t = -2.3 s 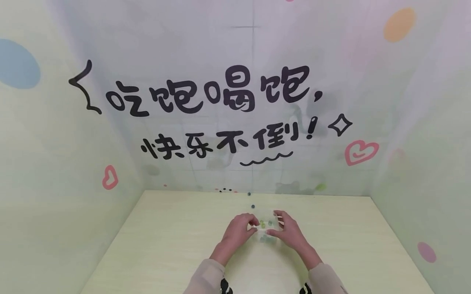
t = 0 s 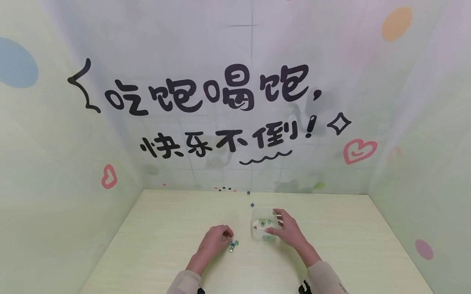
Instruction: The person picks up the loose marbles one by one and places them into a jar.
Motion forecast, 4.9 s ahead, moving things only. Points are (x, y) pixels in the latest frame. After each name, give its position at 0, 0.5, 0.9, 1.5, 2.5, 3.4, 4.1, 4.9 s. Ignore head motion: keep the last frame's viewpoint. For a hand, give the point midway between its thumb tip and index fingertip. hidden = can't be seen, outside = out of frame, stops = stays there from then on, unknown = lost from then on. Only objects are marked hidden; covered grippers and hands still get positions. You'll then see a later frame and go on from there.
teal glass marble: (230, 241) (230, 242) (230, 240) (236, 231) (254, 226) stops
left hand: (225, 238) (224, 240) (224, 238) (231, 231) (247, 227) (245, 226) (237, 230) (227, 242)

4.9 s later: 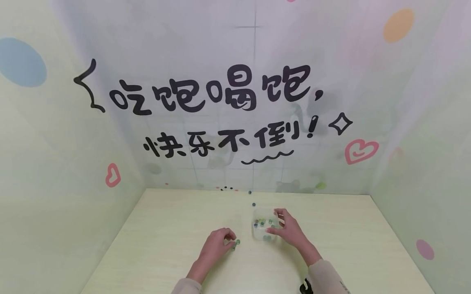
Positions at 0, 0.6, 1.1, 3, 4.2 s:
clear greenish glass marble: hidden (232, 247) (232, 246) (234, 234) (248, 223)
left hand: (229, 241) (228, 246) (226, 248) (228, 234) (242, 224)

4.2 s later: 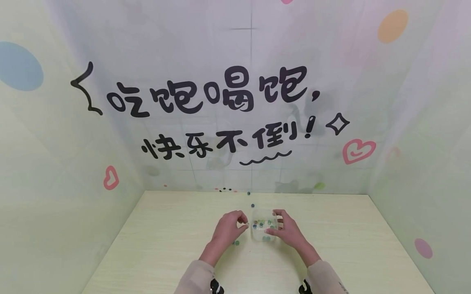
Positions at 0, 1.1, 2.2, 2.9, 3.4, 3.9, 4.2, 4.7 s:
left hand: (241, 225) (250, 223) (240, 225) (234, 229) (229, 233) (228, 238) stops

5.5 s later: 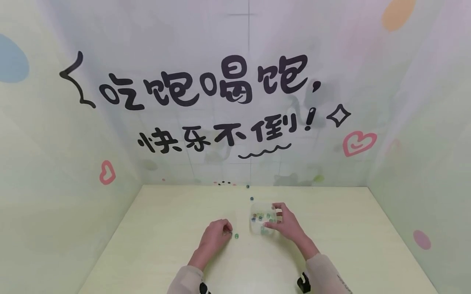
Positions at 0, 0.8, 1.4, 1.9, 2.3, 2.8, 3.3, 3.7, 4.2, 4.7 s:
blue-green glass marble: (231, 234) (239, 223) (248, 217) (252, 218) (254, 218) (254, 222) stops
left hand: (225, 233) (233, 223) (240, 218) (245, 217) (248, 218) (243, 220) (237, 224) (234, 227) (233, 231) (233, 234)

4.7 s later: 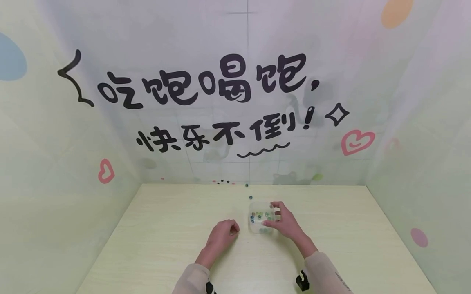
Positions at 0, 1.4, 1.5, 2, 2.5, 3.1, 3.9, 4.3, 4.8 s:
clear plastic jar: (261, 218) (261, 218) (261, 218) (261, 218) (261, 218) (253, 223) (238, 226) (230, 225) (221, 225)
green glass marble: (237, 232) (243, 219) (245, 217) (251, 215) (252, 216) hidden hidden hidden hidden
left hand: (232, 233) (238, 219) (238, 217) (245, 215) (244, 217) (237, 212) (227, 221) (220, 222) (211, 221)

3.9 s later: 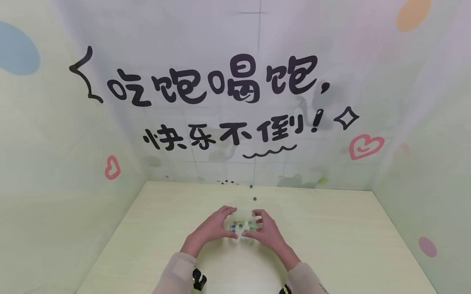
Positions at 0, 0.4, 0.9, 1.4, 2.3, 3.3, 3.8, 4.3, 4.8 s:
clear plastic jar: (243, 227) (235, 226) (226, 226) stops
blue glass marble: (255, 198) (255, 198) (255, 198) (255, 198) (254, 198) (258, 199) (255, 201) (244, 207) (234, 213)
left hand: (231, 222) (225, 222) (216, 221) (216, 221) unknown
right hand: (241, 221) (247, 214) (253, 202) (252, 197) (248, 197) (251, 199) (249, 201) (237, 208) (228, 214)

